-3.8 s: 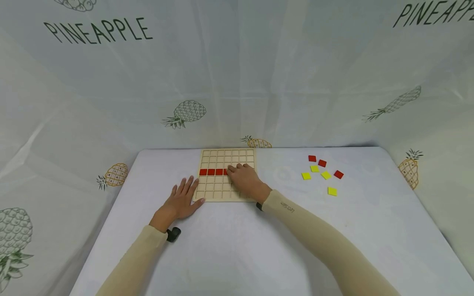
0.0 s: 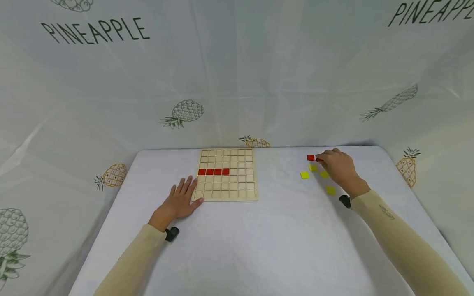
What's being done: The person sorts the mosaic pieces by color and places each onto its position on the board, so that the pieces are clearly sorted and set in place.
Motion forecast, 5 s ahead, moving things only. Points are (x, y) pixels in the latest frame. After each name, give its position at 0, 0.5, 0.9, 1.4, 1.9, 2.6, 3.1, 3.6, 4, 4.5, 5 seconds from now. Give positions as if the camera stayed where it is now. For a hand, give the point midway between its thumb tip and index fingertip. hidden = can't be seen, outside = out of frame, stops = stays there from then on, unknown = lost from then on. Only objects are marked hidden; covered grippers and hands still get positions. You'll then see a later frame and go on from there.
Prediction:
red square tile: (318, 160) (294, 162) (269, 167) (246, 169) (234, 169) stops
right hand: (322, 162) (297, 163) (271, 169) (246, 171) (234, 171) (233, 173) (235, 174) (244, 174) (280, 174) (331, 174) (346, 175)

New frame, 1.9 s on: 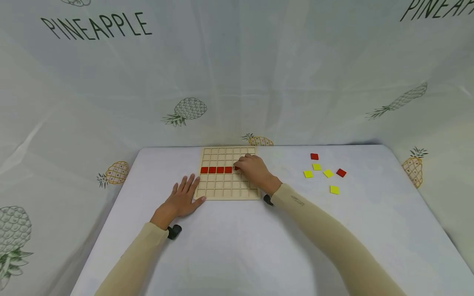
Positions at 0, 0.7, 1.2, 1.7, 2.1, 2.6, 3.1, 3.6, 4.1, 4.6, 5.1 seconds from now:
right hand: (237, 170) (236, 171) (237, 173) (247, 173) (283, 173) (336, 174) (351, 175) (350, 175) (345, 175) stops

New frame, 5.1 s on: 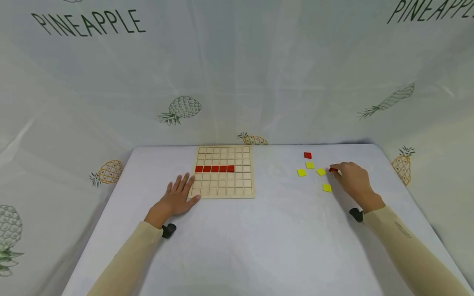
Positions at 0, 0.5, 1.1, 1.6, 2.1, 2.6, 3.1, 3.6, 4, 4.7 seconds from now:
red square tile: (333, 170) (318, 168) (288, 170) (264, 170) (246, 168) (238, 166) stops
right hand: (336, 172) (321, 170) (292, 171) (267, 171) (245, 170) (237, 170) (237, 171) (238, 171) (242, 172) (273, 163)

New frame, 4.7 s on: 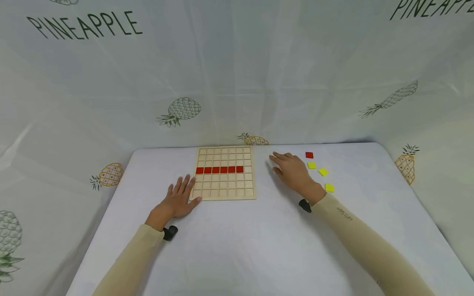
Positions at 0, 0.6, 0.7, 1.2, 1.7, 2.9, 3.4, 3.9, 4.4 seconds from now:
red square tile: (310, 155) (310, 155) (309, 155) (308, 154) (307, 156) (283, 160) (263, 164) (253, 167) (248, 168)
right hand: (274, 164) (313, 158) (314, 158) (313, 157) (311, 159) (286, 161) (266, 165) (254, 168) (249, 171)

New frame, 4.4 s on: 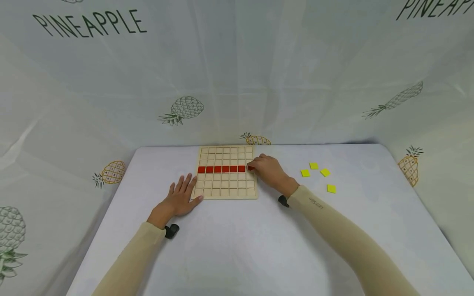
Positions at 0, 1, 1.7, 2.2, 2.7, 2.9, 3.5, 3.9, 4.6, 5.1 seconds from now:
right hand: (251, 170) (249, 171) (251, 172) (251, 172) (252, 175) (254, 176) (269, 178) (286, 175) (310, 177) (309, 178)

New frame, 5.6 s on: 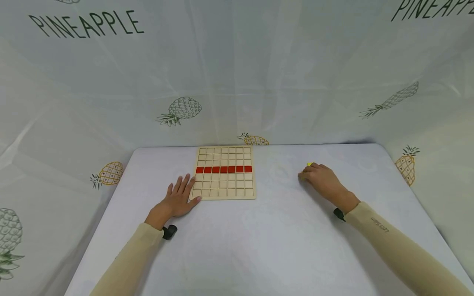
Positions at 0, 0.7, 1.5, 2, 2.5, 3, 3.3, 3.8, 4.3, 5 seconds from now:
yellow square tile: hidden (301, 174) (284, 170) (262, 170) (239, 173) (218, 173) (208, 173) (199, 175) (195, 177) (195, 178)
right hand: (307, 180) (306, 180) (288, 174) (266, 174) (242, 177) (220, 177) (209, 177) (198, 177) (196, 177) (198, 180)

